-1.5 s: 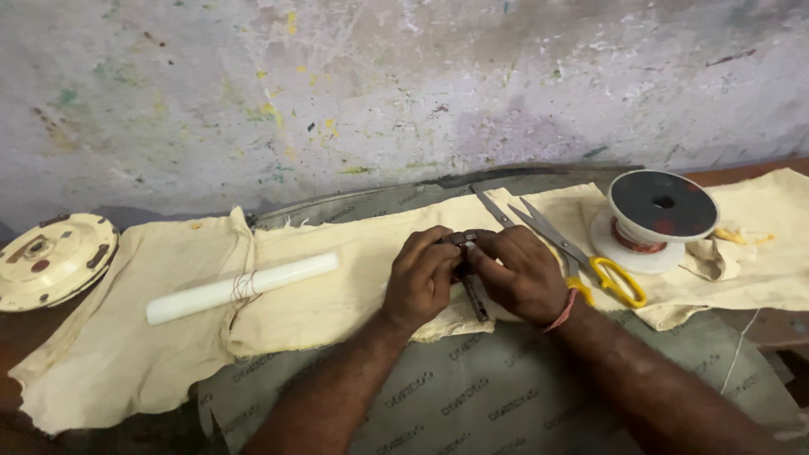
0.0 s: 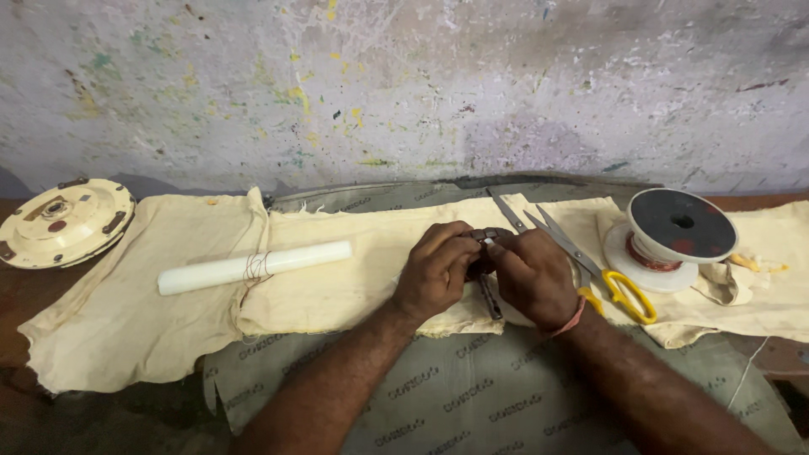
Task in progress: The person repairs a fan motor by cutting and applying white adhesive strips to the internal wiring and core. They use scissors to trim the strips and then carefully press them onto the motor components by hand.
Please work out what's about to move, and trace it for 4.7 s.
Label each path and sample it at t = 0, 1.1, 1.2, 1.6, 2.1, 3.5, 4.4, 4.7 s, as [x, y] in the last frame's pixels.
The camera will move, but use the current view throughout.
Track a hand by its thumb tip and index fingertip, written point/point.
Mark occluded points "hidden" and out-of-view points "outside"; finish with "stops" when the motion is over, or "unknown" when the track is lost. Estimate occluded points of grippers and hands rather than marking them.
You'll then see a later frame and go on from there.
left hand: [466, 253]/[474, 244] [464, 254]/[473, 246] [465, 254]/[473, 246] [470, 251]/[466, 230] [482, 227]/[488, 230] stops
right hand: [497, 258]/[489, 249] [490, 269]/[485, 253] [494, 268]/[483, 255] [485, 271]/[481, 252] [484, 273]/[480, 252] [494, 254]/[498, 245] [498, 260]/[500, 243] [492, 265]/[484, 244]

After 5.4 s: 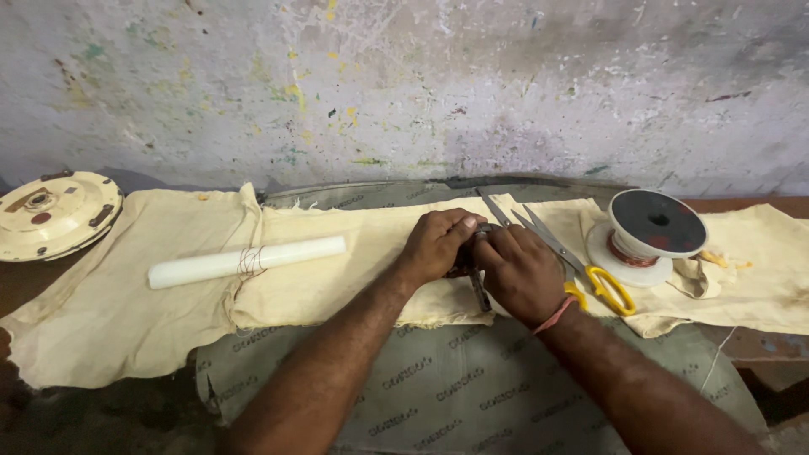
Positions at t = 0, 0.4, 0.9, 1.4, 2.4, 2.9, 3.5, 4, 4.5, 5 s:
fan motor stator with copper windings and shaft: [468, 252] [469, 250] [469, 251] [468, 252] [470, 251] [473, 253] [473, 256] [487, 250] [471, 248] [472, 261]
left hand: [473, 220]/[481, 222] [470, 221]/[479, 210] [471, 224]/[470, 227] [467, 226]/[468, 229] [469, 232]/[473, 225] [473, 232]/[479, 233] [473, 232]/[478, 219] [470, 271]/[463, 270] [441, 242]/[450, 239] [449, 235]/[456, 222]
right hand: [489, 258]/[480, 249] [487, 261]/[477, 244] [487, 262]/[477, 244] [480, 250]/[488, 227] [481, 256]/[492, 235] [483, 245]/[492, 233] [485, 246]/[493, 239] [522, 228]/[512, 235] [510, 223]/[499, 194] [498, 262]/[496, 226]

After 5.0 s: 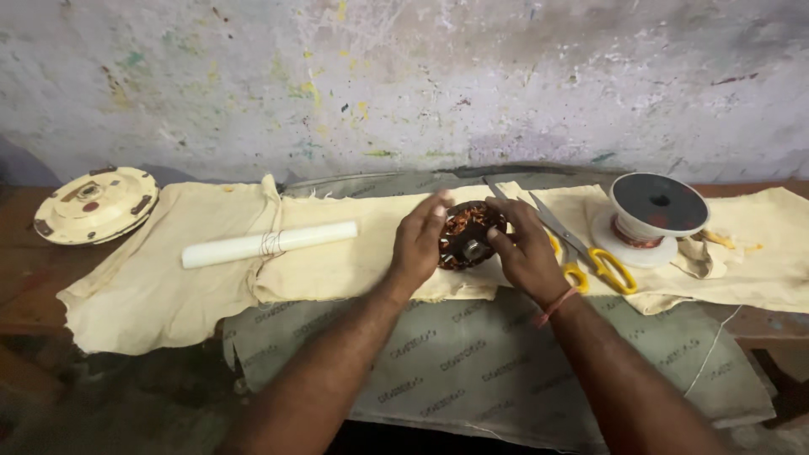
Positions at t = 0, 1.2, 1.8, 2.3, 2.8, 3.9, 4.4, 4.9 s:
left hand: [447, 210]/[454, 200] [444, 211]/[429, 187] [453, 204]/[470, 207] [452, 204]/[471, 210] [453, 202]/[467, 217] [466, 217]/[465, 193] [472, 225]/[487, 203] [472, 227]/[486, 219]
right hand: [492, 235]/[490, 202] [487, 247]/[497, 206] [473, 225]/[467, 209] [463, 229]/[464, 218] [468, 226]/[464, 216] [486, 234]/[496, 226] stops

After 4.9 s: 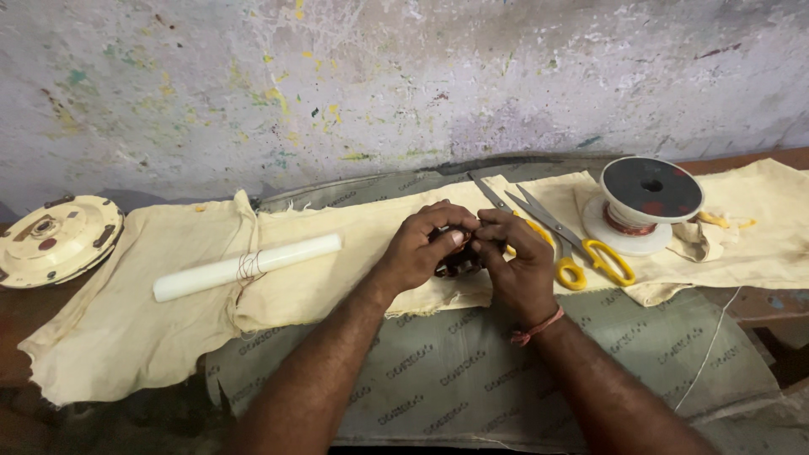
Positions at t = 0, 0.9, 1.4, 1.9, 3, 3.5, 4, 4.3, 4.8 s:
small white strip: hidden [474, 221] [476, 227] [472, 217] [386, 263] [386, 263] [386, 263] [386, 263] hidden
left hand: [460, 239]/[474, 229] [473, 219]/[472, 224] [472, 218]/[465, 224] [470, 216]/[466, 221] [461, 231]/[454, 222] [455, 232]/[450, 225] [449, 233]/[448, 226] [452, 232]/[451, 225] [459, 210]/[466, 204]
right hand: [478, 245]/[480, 235] [483, 249]/[481, 242] [481, 253]/[476, 241] [485, 254]/[478, 237] [472, 232]/[474, 221] [470, 230]/[473, 226] [469, 231]/[470, 226] [470, 229]/[470, 225] [470, 218]/[475, 209]

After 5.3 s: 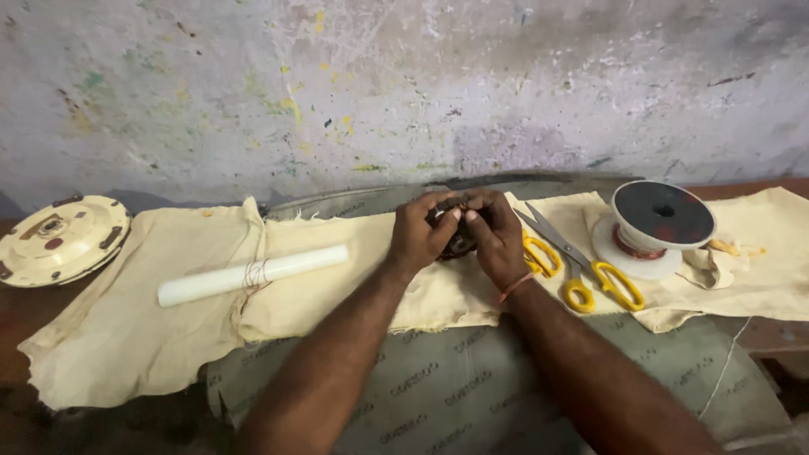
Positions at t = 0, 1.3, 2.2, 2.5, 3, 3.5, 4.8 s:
fan motor stator with copper windings and shaft: [455, 229] [459, 224] [457, 223] [456, 220] [465, 221] stops
yellow-handled scissors: [522, 238] [522, 238] [545, 228] [634, 169] [556, 201] [572, 229] [504, 179]
left hand: [453, 211]/[451, 193] [454, 214]/[454, 200] [451, 220]/[455, 199] [450, 216]/[452, 195] [477, 230]/[470, 200] [477, 232]/[470, 202] [474, 222]/[471, 198]
right hand: [470, 212]/[471, 204] [472, 223]/[475, 208] [566, 248]/[553, 215] [627, 176]/[623, 158] [579, 211]/[572, 197] [578, 238]/[583, 233] [515, 200]/[514, 187]

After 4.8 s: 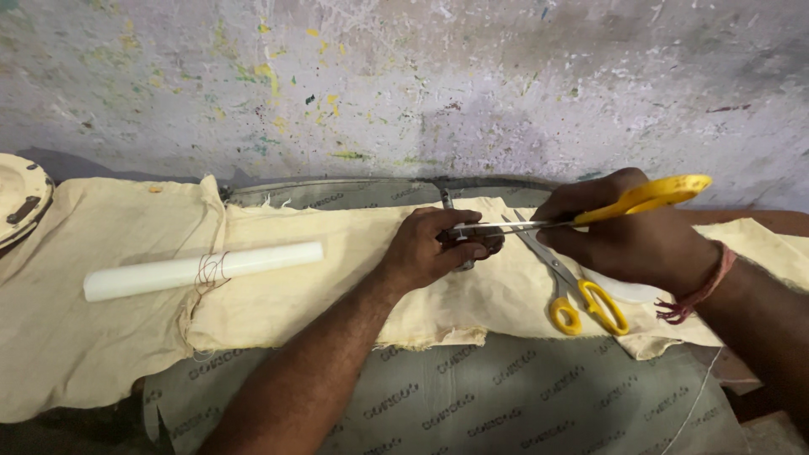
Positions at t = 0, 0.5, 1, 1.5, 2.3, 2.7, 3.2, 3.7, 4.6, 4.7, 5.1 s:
yellow-handled scissors: [559, 224] [561, 229] [548, 222] [561, 208] [616, 275] stops
left hand: [483, 250]/[480, 219] [485, 251]/[479, 220] [486, 249]/[485, 221] [486, 264]/[482, 228] [478, 247]/[474, 211] [482, 242]/[475, 229] stops
right hand: [544, 237]/[542, 221] [543, 242]/[537, 228] [534, 237]/[529, 224] [538, 220]/[542, 214] [507, 263]/[516, 207] [480, 242]/[485, 209] [478, 246]/[486, 213] stops

